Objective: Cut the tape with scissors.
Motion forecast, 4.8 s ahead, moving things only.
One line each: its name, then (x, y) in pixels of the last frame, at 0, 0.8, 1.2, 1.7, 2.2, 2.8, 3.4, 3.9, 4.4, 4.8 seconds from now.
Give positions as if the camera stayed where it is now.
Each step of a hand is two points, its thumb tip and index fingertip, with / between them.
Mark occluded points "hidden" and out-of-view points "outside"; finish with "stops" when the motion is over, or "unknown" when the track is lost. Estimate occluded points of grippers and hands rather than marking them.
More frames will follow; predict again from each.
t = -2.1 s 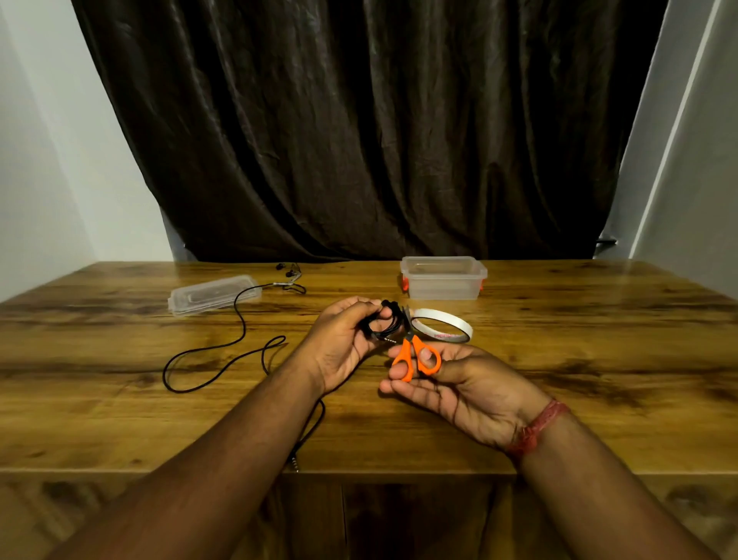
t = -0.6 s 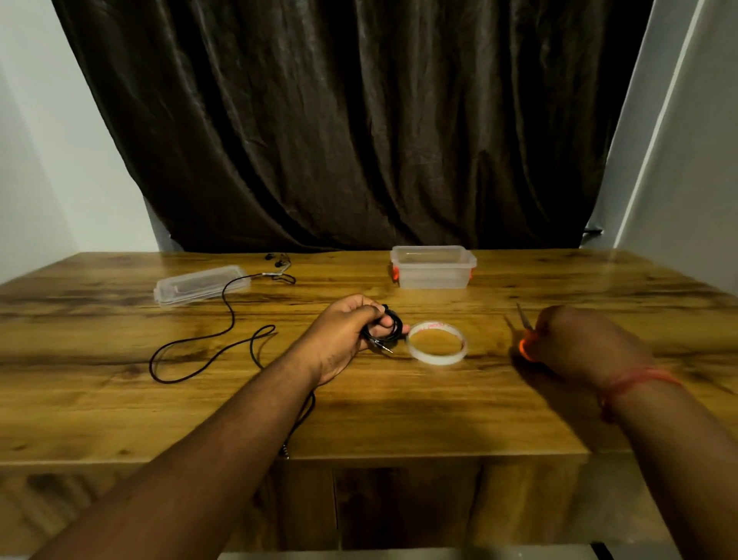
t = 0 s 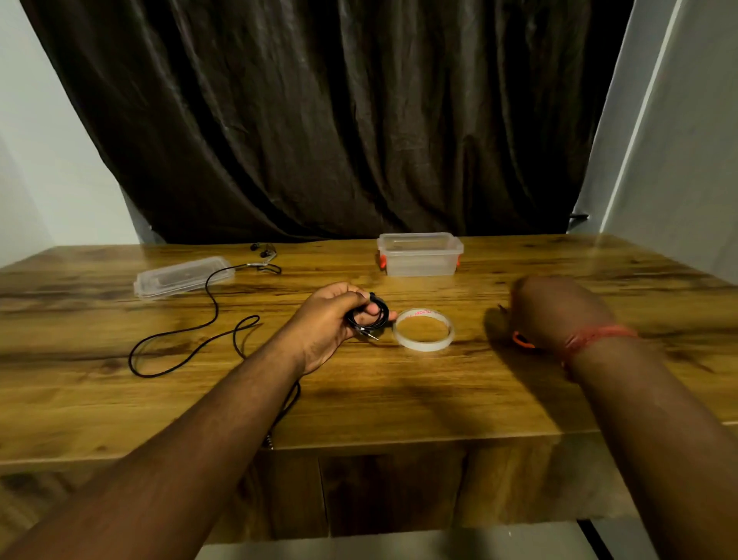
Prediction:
left hand: (364, 297)/(369, 298) (378, 300)/(384, 303) (376, 289)/(380, 297) (381, 302)/(381, 307) (364, 291)/(383, 304) (372, 299)/(379, 299) (371, 290)/(376, 293) (377, 295)/(380, 296) (369, 296)/(372, 292) (372, 295)/(375, 292)
right hand: (489, 312)/(504, 308) (419, 289)/(416, 284) (376, 285)/(374, 285) (382, 307)/(381, 295) (407, 273)/(405, 262) (410, 273)/(405, 255) (378, 284)/(371, 282) (384, 286)/(378, 284) (385, 280)/(380, 279) (390, 276)/(383, 277)

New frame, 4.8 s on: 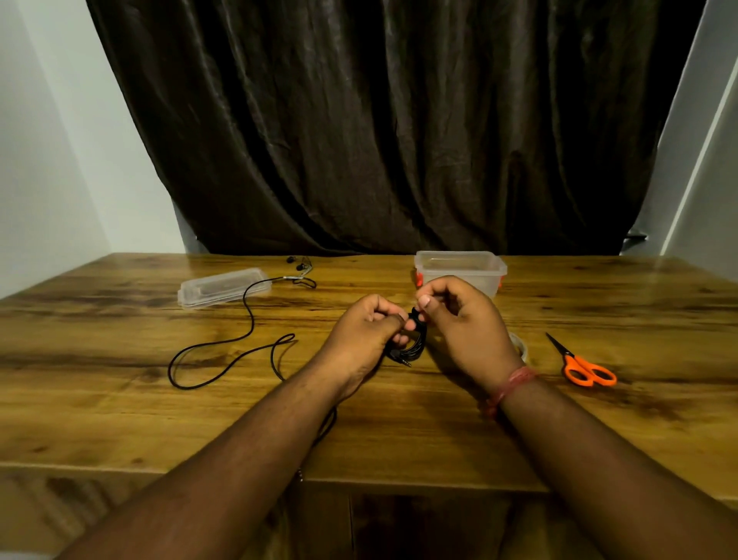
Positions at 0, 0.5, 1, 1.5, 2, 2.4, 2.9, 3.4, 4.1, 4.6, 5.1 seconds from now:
right hand: (423, 299)/(415, 299) (410, 310)/(405, 311) (422, 299)/(415, 299) (418, 301)/(420, 274) (413, 307)/(416, 279) (416, 307)/(416, 281) (412, 309)/(413, 281) (410, 313)/(416, 284) (418, 311)/(424, 282) (413, 313)/(418, 284) (414, 315)/(412, 298)

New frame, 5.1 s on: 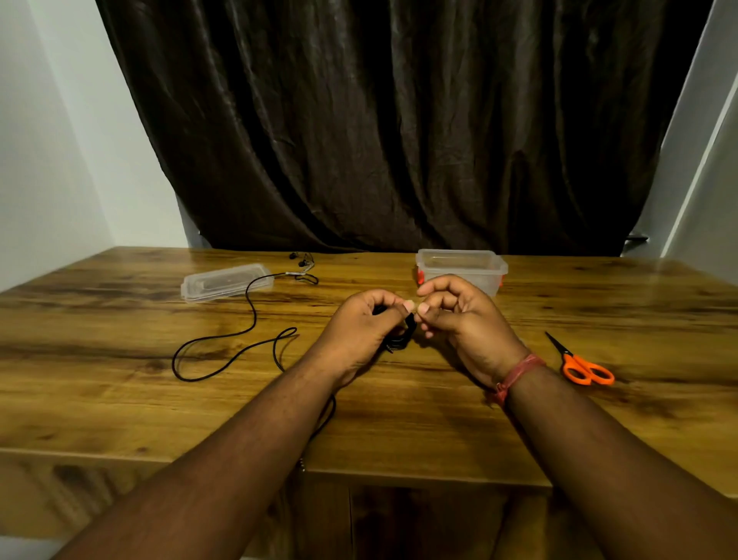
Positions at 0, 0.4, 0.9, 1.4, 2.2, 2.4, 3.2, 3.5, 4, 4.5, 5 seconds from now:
black wired earphones: (400, 331) (394, 320) (395, 321) (395, 323) (406, 333) (405, 333) (398, 331) (398, 327) (398, 323) (405, 321) (405, 317)
left hand: (410, 306)/(413, 312) (401, 300)/(404, 308) (398, 296)/(404, 300) (396, 296)/(402, 301) (406, 307)/(415, 314) (401, 301)/(417, 312) (397, 299)/(409, 308) (397, 304)/(402, 298) (401, 304)/(407, 304) (406, 307)/(416, 310) (399, 297)/(407, 293)
right hand: (418, 311)/(417, 294) (421, 308)/(416, 305) (426, 299)/(419, 300) (434, 301)/(426, 283) (414, 307)/(408, 303) (431, 287)/(427, 286) (411, 306)/(407, 317) (411, 306)/(407, 316) (410, 309)/(405, 318) (409, 311)/(412, 322) (420, 287)/(429, 299)

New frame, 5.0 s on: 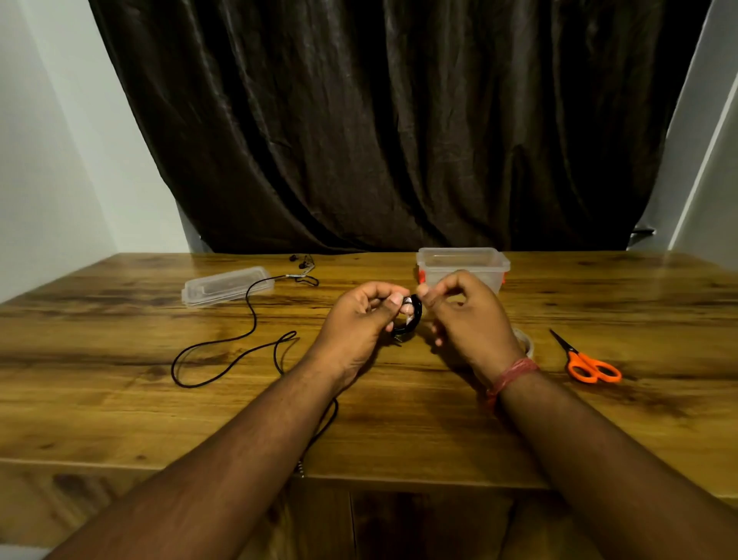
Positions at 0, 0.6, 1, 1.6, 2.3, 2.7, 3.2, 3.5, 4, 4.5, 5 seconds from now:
black wired earphones: (406, 318) (407, 328) (400, 334) (411, 335) (405, 339) (401, 332) (403, 339) (386, 343) (399, 334) (404, 327) (396, 332)
left hand: (399, 298)/(407, 293) (403, 302)/(410, 294) (403, 303)/(407, 293) (409, 305)/(415, 304) (409, 307)/(414, 306) (407, 302)/(404, 280) (409, 309)/(409, 292) (392, 317)/(388, 295) (406, 308)/(401, 293) (404, 302)/(397, 289) (386, 316)/(392, 311)
right hand: (420, 286)/(429, 299) (419, 297)/(412, 294) (411, 309)/(409, 306) (413, 317)/(419, 311) (414, 316)/(419, 308) (413, 310)/(422, 299) (417, 315)/(417, 313) (403, 328)/(403, 322) (411, 318)/(419, 307) (424, 307)/(426, 301) (423, 316)/(417, 322)

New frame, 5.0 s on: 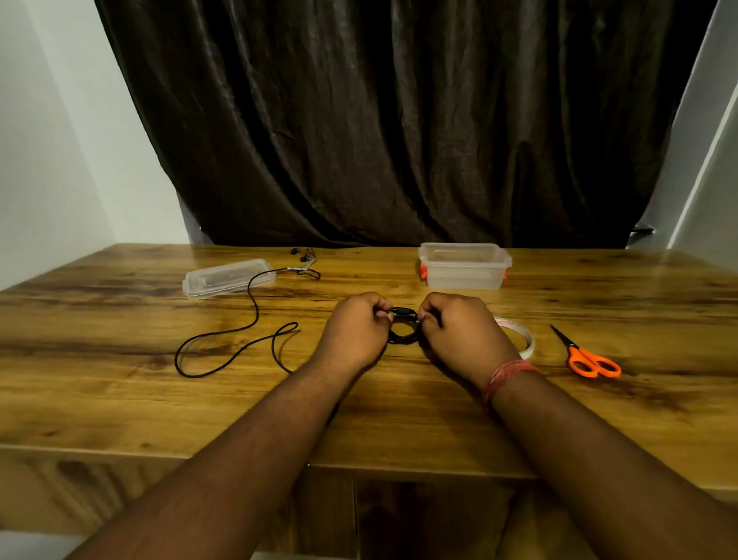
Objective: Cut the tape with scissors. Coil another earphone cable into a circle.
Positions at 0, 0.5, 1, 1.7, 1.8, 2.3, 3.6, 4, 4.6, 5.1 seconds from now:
black wired earphones: (250, 329) (250, 329) (250, 329) (222, 344) (226, 350) (302, 315) (319, 297) (303, 292) (317, 295) (300, 271)
left hand: (387, 312)/(393, 307) (376, 305)/(383, 305) (338, 231)/(351, 235) (324, 373)/(325, 395) (326, 373)/(336, 394) (294, 270)/(312, 258) (316, 278)/(331, 278) (304, 272)/(317, 268) (317, 281)/(330, 285) (292, 260)/(307, 253)
right hand: (425, 312)/(418, 319) (432, 295)/(429, 303) (349, 390)/(330, 375) (344, 359)/(336, 367) (353, 354)/(344, 361) (324, 303)/(309, 296) (339, 286)/(323, 283) (302, 313)/(315, 326) (334, 266)/(329, 268) (306, 297)/(304, 311)

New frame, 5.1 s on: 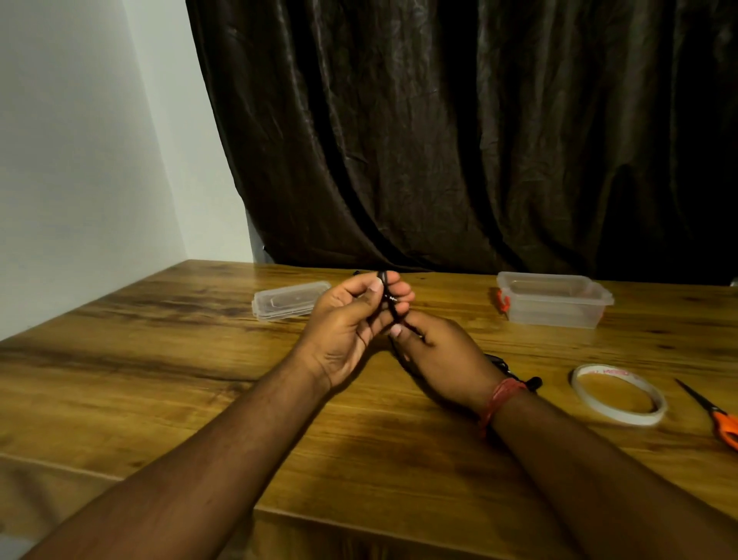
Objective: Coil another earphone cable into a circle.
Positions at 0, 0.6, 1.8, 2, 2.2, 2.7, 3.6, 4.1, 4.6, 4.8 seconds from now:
black wired earphones: (389, 298) (397, 319) (383, 300) (394, 318) (406, 324) (382, 297) (396, 328) (387, 301) (374, 303) (382, 314)
left hand: (382, 286)/(397, 279) (397, 311)/(411, 321) (378, 290)/(396, 283) (395, 312)/(410, 319) (404, 320)/(419, 332) (371, 283)/(390, 276) (402, 322)/(414, 332) (378, 287)/(393, 283) (368, 283)/(383, 276) (382, 296)/(397, 293)
right hand: (392, 327)/(391, 342) (403, 320)/(400, 321) (390, 333)/(391, 336) (406, 318)/(402, 316) (420, 304)/(415, 304) (391, 330)/(389, 343) (416, 311)/(410, 307) (399, 317)/(386, 330) (385, 335)/(382, 341) (395, 329)/(390, 328)

